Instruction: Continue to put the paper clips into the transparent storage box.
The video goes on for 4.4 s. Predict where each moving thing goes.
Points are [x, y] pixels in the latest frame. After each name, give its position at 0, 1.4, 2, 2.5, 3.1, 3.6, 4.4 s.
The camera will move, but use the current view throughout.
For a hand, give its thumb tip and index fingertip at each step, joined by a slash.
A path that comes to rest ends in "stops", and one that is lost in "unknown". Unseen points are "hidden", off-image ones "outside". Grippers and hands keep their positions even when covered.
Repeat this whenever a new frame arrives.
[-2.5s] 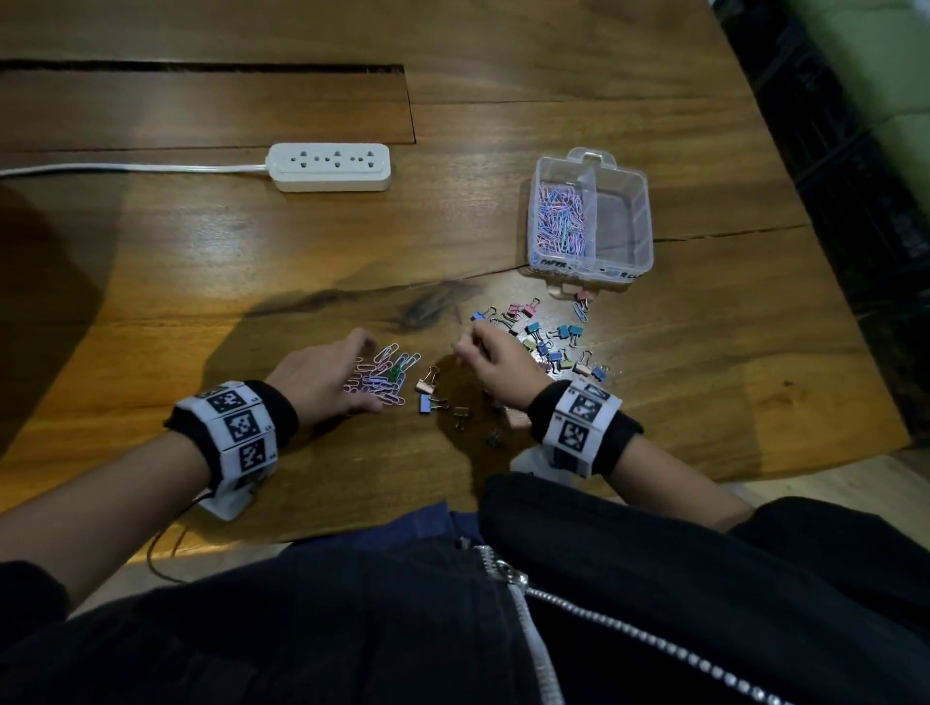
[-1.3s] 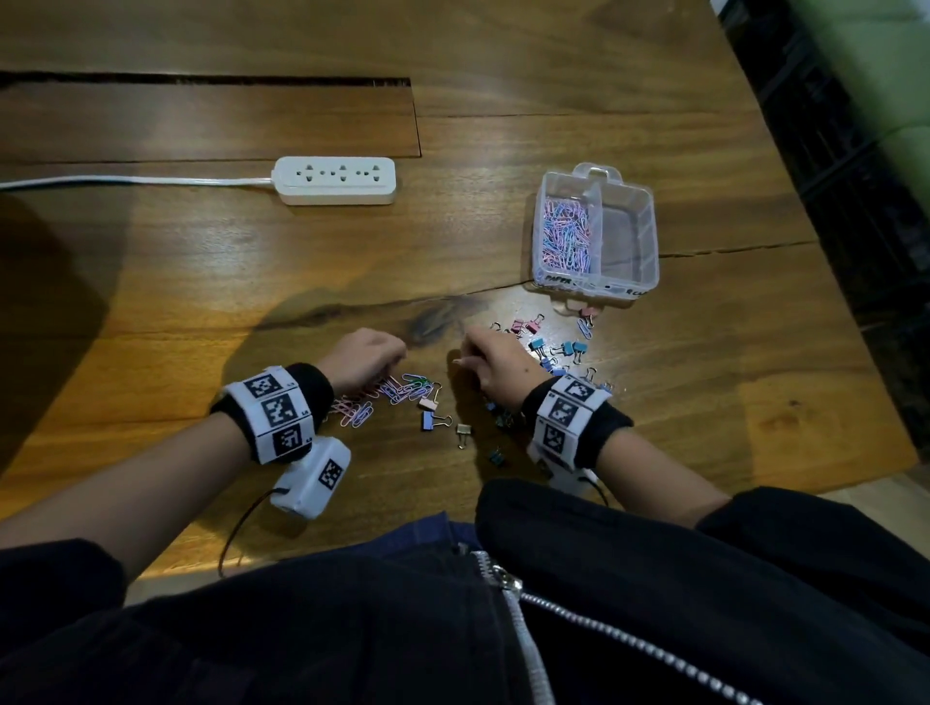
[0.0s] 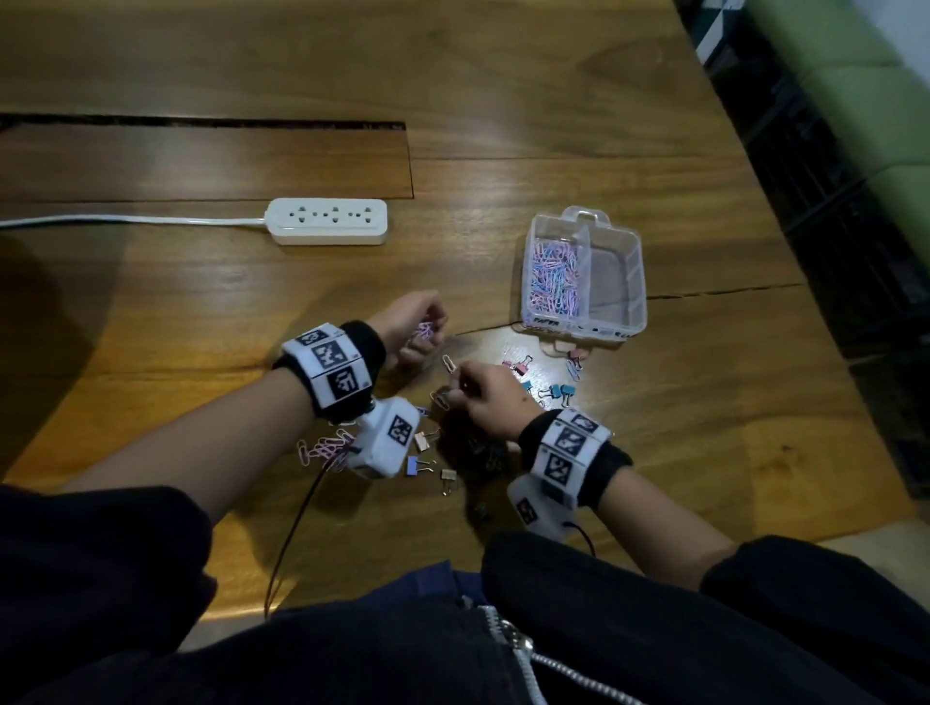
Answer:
bunch of striped paper clips with a green clip: [424, 331] [574, 271] stops
bunch of striped paper clips: [327, 451] [327, 451] [402, 428] [410, 415] [406, 415] [395, 384] hidden
left hand: [443, 315]/[437, 323] [355, 483]/[344, 405] [401, 423]/[408, 419] [417, 375]/[430, 364] [424, 430]/[399, 393] [426, 391]/[418, 394] [409, 393]/[382, 392]
right hand: [450, 393]/[449, 391] [412, 451]/[428, 422] [442, 404]/[446, 379] [450, 395]/[441, 384] [440, 397]/[440, 382] [439, 396]/[442, 391] [437, 378]/[457, 396]

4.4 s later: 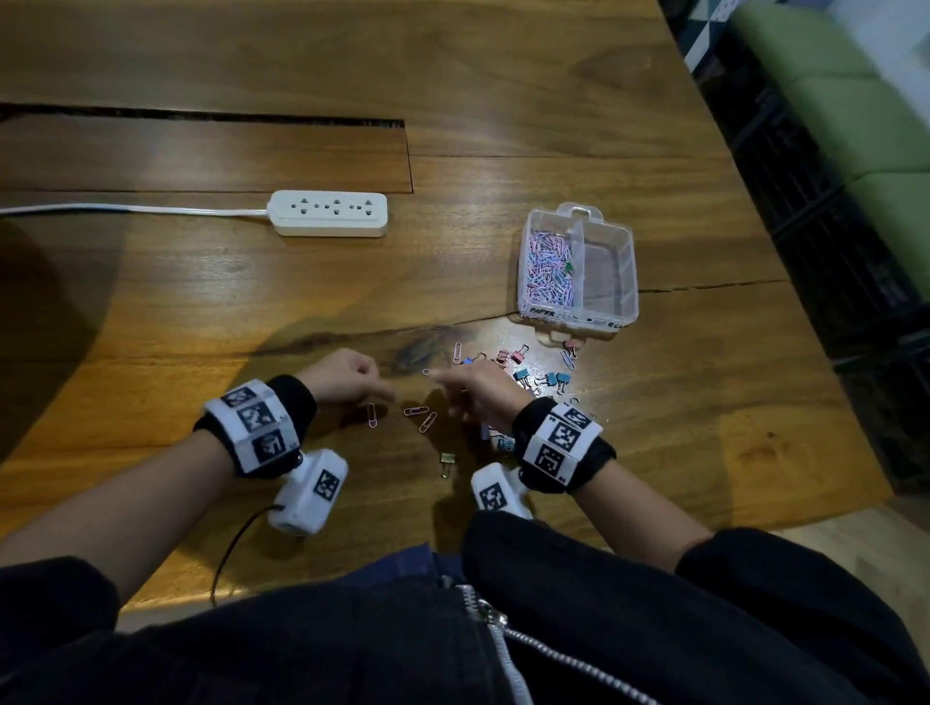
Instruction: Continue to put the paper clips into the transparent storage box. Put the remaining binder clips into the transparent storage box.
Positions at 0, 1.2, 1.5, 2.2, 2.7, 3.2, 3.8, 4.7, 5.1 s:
small bunch of pink paper clips: [420, 416] [503, 349] [475, 331] [499, 315] [516, 304] hidden hidden hidden hidden
left hand: [400, 388]/[375, 386] [452, 363]/[440, 363] [446, 373]/[434, 381] [423, 329]/[431, 345] [467, 296]/[471, 309] [593, 206]/[586, 235] [468, 398]/[514, 329] [485, 366]/[497, 346] [466, 392]/[482, 367]
right hand: [428, 372]/[448, 389] [500, 335]/[491, 335] [452, 331]/[470, 340] [453, 358]/[462, 339] [501, 303]/[505, 301] [581, 233]/[564, 239] [565, 415]/[573, 378] [573, 361]/[569, 358] [587, 298]/[574, 291]

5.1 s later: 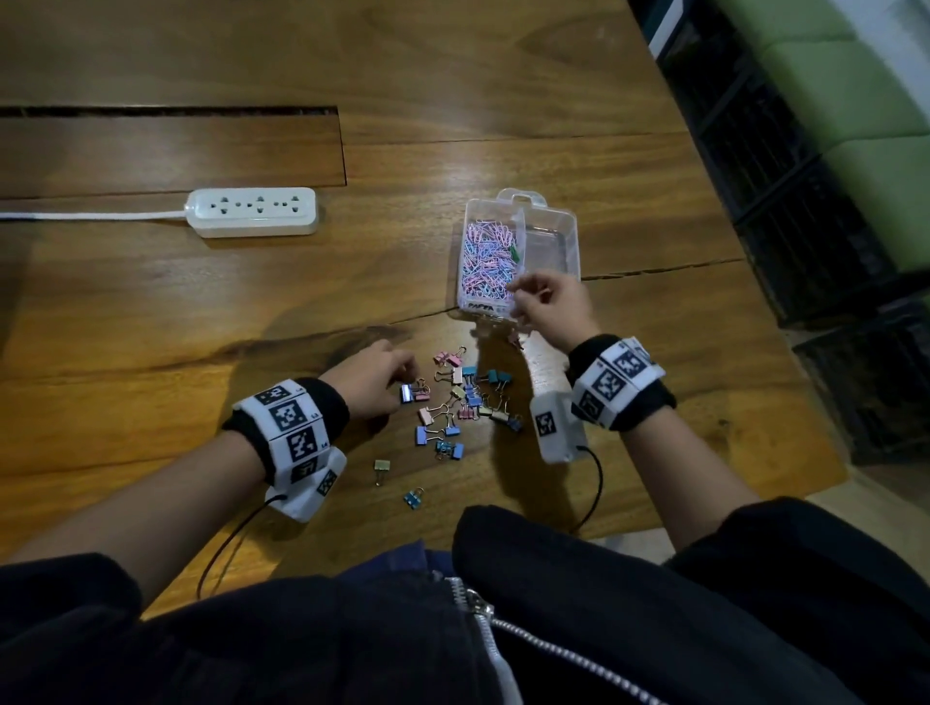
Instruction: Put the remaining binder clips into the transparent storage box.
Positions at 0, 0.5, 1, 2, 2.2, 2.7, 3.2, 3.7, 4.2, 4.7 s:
bunch of blue and pastel binder clips: [507, 420] [507, 420] [519, 412] [575, 294] [562, 277] [557, 291] stops
left hand: [399, 398]/[419, 370] [387, 485]/[395, 440] [404, 432]/[433, 367] [426, 388]/[430, 385] [488, 322]/[494, 314] [527, 280]/[542, 273] [388, 383]/[413, 343] [467, 380]/[472, 359] [475, 372]/[486, 370] [503, 395]/[531, 382]
right hand: [520, 294]/[508, 286] [502, 383]/[507, 370] [494, 436]/[502, 384] [547, 305]/[547, 300] [547, 274]/[550, 263] [517, 373]/[510, 339] [453, 361]/[453, 331] [486, 371]/[482, 359] [532, 371]/[530, 366] [539, 380]/[527, 359]

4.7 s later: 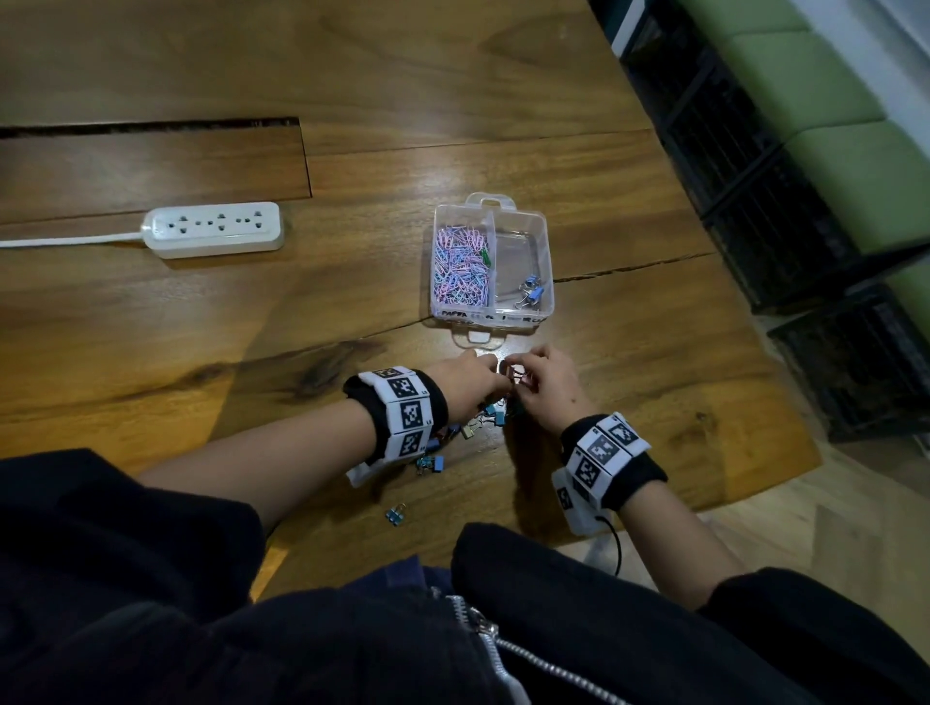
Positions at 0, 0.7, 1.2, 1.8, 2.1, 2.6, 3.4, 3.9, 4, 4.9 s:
teal binder clip: [517, 411] [517, 411] [517, 411] [517, 411] [509, 409] [495, 406] [509, 396] [509, 396] [509, 396] [500, 416]
blue binder clip: hidden hidden hidden hidden hidden hidden [435, 449] [435, 449] [435, 449] [438, 421]
left hand: [482, 402]/[509, 387] [480, 412]/[503, 403] [479, 375]/[488, 367] [512, 306]/[529, 288] [443, 442]/[470, 396] [452, 413]/[460, 412] [479, 332]/[481, 328] [497, 331]/[506, 314] [449, 400]/[470, 366] [431, 432]/[447, 401]
right hand: [517, 384]/[505, 364] [536, 396]/[537, 387] [533, 291]/[535, 274] [496, 453]/[506, 398] [487, 437]/[486, 400] [498, 410]/[499, 402] [541, 289]/[541, 281] [500, 442]/[498, 383] [500, 439]/[493, 376] [496, 410]/[504, 404]

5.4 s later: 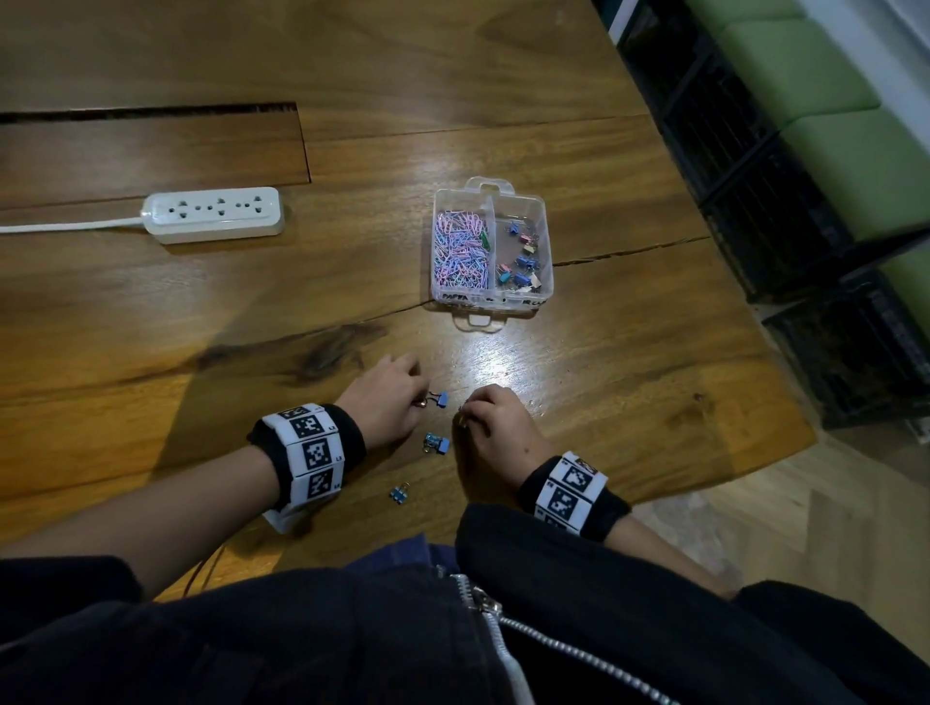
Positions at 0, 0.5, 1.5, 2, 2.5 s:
pair of teal and blue binder clips: [436, 443] [436, 443] [436, 443] [436, 443] [442, 425]
bunch of cream and blue binder clips: hidden hidden [386, 378] [525, 266] [528, 270]
left hand: [428, 401]/[433, 382] [419, 396]/[435, 377] [401, 383]/[406, 379] [527, 263]/[542, 262] [410, 470]/[403, 399]
right hand: [471, 412]/[461, 403] [459, 420]/[451, 406] [522, 269]/[520, 253] [432, 464]/[422, 394] [444, 427]/[435, 409]

